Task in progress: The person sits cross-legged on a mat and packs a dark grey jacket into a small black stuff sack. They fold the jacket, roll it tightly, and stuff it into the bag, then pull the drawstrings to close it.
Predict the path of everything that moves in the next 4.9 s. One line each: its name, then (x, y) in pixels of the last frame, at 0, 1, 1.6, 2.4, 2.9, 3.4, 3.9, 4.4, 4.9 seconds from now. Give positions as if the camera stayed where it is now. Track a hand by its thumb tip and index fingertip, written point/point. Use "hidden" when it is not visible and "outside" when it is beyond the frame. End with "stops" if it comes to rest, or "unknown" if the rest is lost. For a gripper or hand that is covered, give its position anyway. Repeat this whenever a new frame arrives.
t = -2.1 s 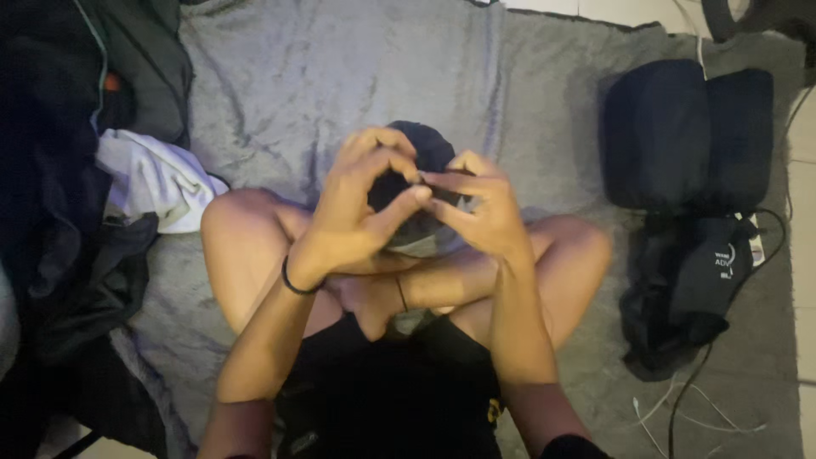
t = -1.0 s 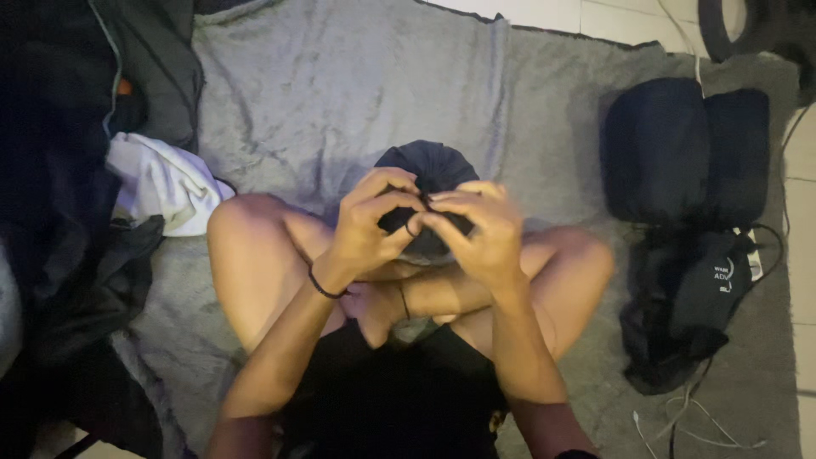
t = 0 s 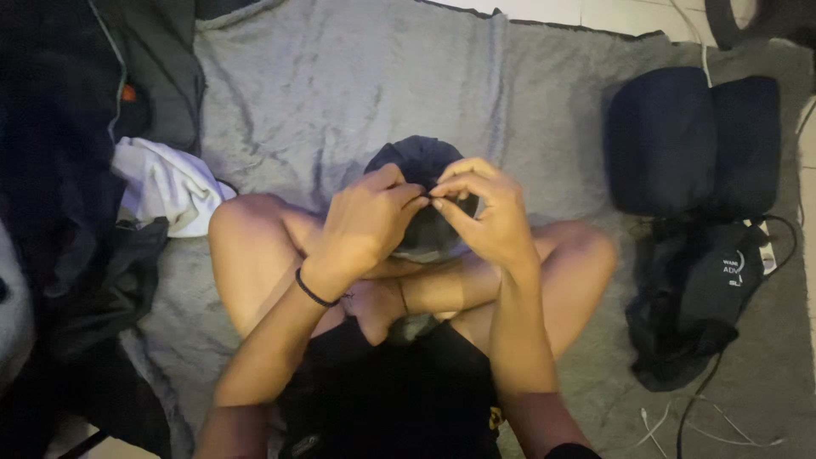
filled black stuff sack: (416, 189) (427, 198) (422, 193) (434, 192) (436, 186) (433, 185) (421, 179) stops
left hand: (425, 207)/(418, 205) (428, 220)/(421, 216) (417, 221)/(418, 212) (440, 221)/(435, 192) (452, 220)/(450, 194) (458, 212)/(422, 203) (354, 147)/(351, 189) (367, 147)/(366, 163) (348, 141)/(351, 161)
right hand: (435, 209)/(435, 200) (453, 182)/(453, 179) (441, 190)/(444, 179) (448, 194)/(446, 190) (475, 193)/(455, 197) (493, 156)/(505, 148) (500, 148)/(496, 148) (472, 128)/(481, 147) (483, 138)/(493, 153)

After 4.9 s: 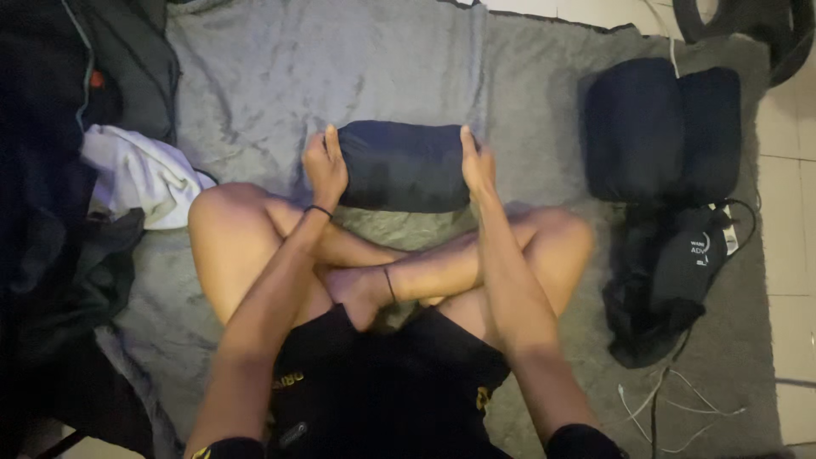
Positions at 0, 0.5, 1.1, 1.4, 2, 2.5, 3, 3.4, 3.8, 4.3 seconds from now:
filled black stuff sack: (403, 166) (389, 153) (388, 141) (386, 144) (387, 152) (393, 148) (391, 151) (394, 151) (392, 150) (387, 162)
left hand: (331, 123)/(334, 145) (342, 100)/(316, 94) (345, 97)/(313, 99) (344, 108)/(318, 123) (326, 107)/(319, 113) (328, 97)/(327, 118) (329, 103)/(317, 110) (329, 100)/(321, 109) (338, 110)/(321, 117) (336, 129)/(312, 132)
right hand: (465, 122)/(474, 138) (457, 117)/(460, 118) (445, 108)/(465, 106) (433, 120)/(464, 115) (442, 113)/(458, 120) (446, 118)/(469, 114) (444, 113)/(469, 119) (439, 114)/(467, 119) (439, 117)/(466, 123) (422, 124)/(454, 124)

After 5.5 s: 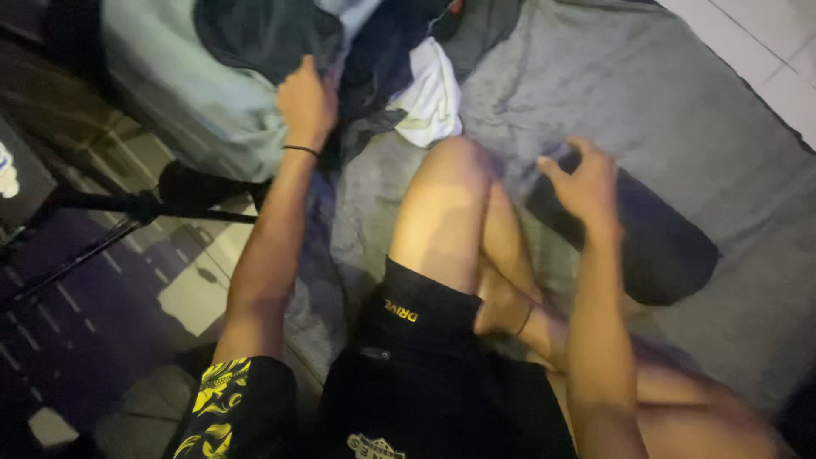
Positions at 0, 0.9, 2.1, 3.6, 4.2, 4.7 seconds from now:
filled black stuff sack: (634, 233) (634, 233) (634, 233) (650, 245) outside outside
dark grey jacket with light lining: (261, 70) (368, 178) (397, 214) (471, 247) (514, 245) (517, 246)
left hand: (335, 73)/(314, 67) (464, 282)/(449, 281) (363, 96)/(351, 99) (522, 229)/(528, 221) (603, 272)/(591, 270) (579, 262)/(612, 266)
right hand: (542, 166)/(568, 146) (439, 187)/(425, 162) (419, 227)/(416, 207) (611, 236)/(661, 207) (786, 297)/outside unknown

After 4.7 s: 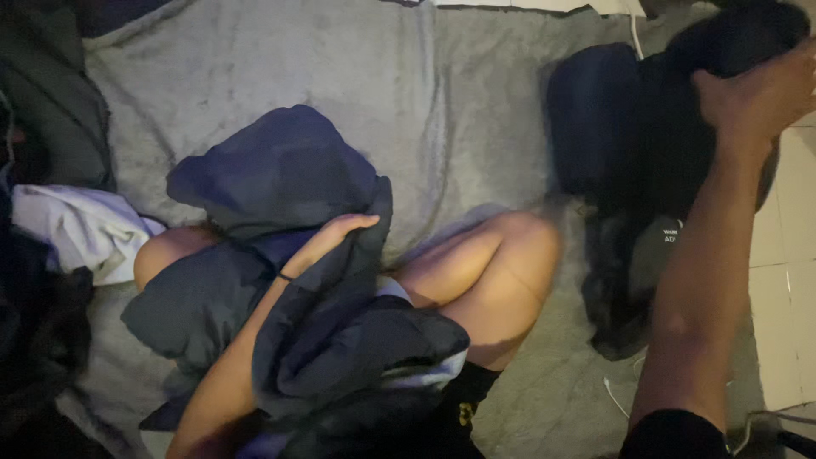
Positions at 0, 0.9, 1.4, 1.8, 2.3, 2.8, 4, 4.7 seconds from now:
filled black stuff sack: (575, 129) (719, 136) stops
dark grey jacket with light lining: (306, 280) (394, 226) (381, 229) (387, 224) (410, 245) (341, 149) (338, 105) (350, 145)
left hand: (365, 238)/(386, 219) (353, 73)/(325, 71) (380, 330)/(350, 285) (391, 361)/(391, 320) (427, 422)/(471, 407) (368, 125)/(301, 51) (302, 179)/(298, 175) (155, 180)/(103, 180)

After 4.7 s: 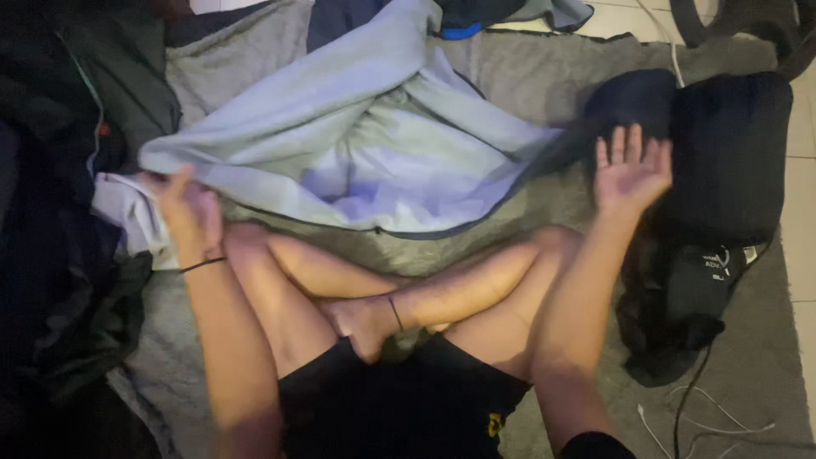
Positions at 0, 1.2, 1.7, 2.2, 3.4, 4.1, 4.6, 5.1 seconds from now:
dark grey jacket with light lining: (383, 140) (407, 136) (420, 184) (427, 184) (483, 243) (398, 178) (395, 182) (367, 130)
left hand: (195, 162)/(146, 159) (367, 209)/(364, 177) (425, 426)/(444, 441) (438, 226)/(403, 170) (408, 452)/(432, 444) (329, 111)/(298, 95) (397, 249)/(373, 219) (266, 145)/(226, 134)
right hand: (672, 145)/(657, 144) (399, 247)/(380, 229) (443, 137)/(485, 123) (448, 286)/(446, 264) (644, 78)/(611, 72) (457, 107)/(460, 77) (421, 215)/(437, 205) (451, 211)/(478, 180)

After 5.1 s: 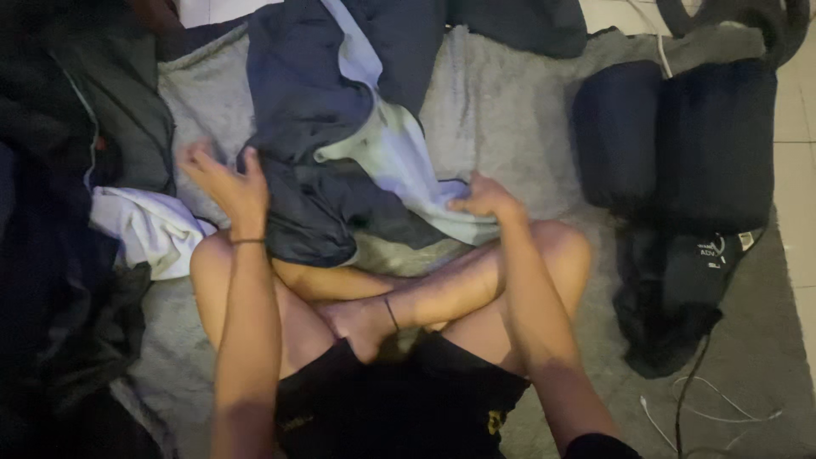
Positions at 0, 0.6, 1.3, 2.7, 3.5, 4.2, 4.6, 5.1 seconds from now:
dark grey jacket with light lining: (357, 134) (342, 136) (325, 142) (371, 143) (366, 160) stops
left hand: (258, 153)/(218, 143) (355, 227)/(343, 188) (113, 169)/(104, 172) (363, 182)/(348, 164) (357, 229)/(356, 243) (363, 230)/(348, 225) (378, 235)/(370, 235) (370, 230)/(367, 235)
right hand: (444, 210)/(471, 178) (402, 223)/(414, 203) (608, 134)/(568, 133) (391, 272)/(413, 265) (394, 235)/(393, 237) (392, 224)/(393, 217) (390, 221)/(393, 224) (384, 234)/(382, 233)

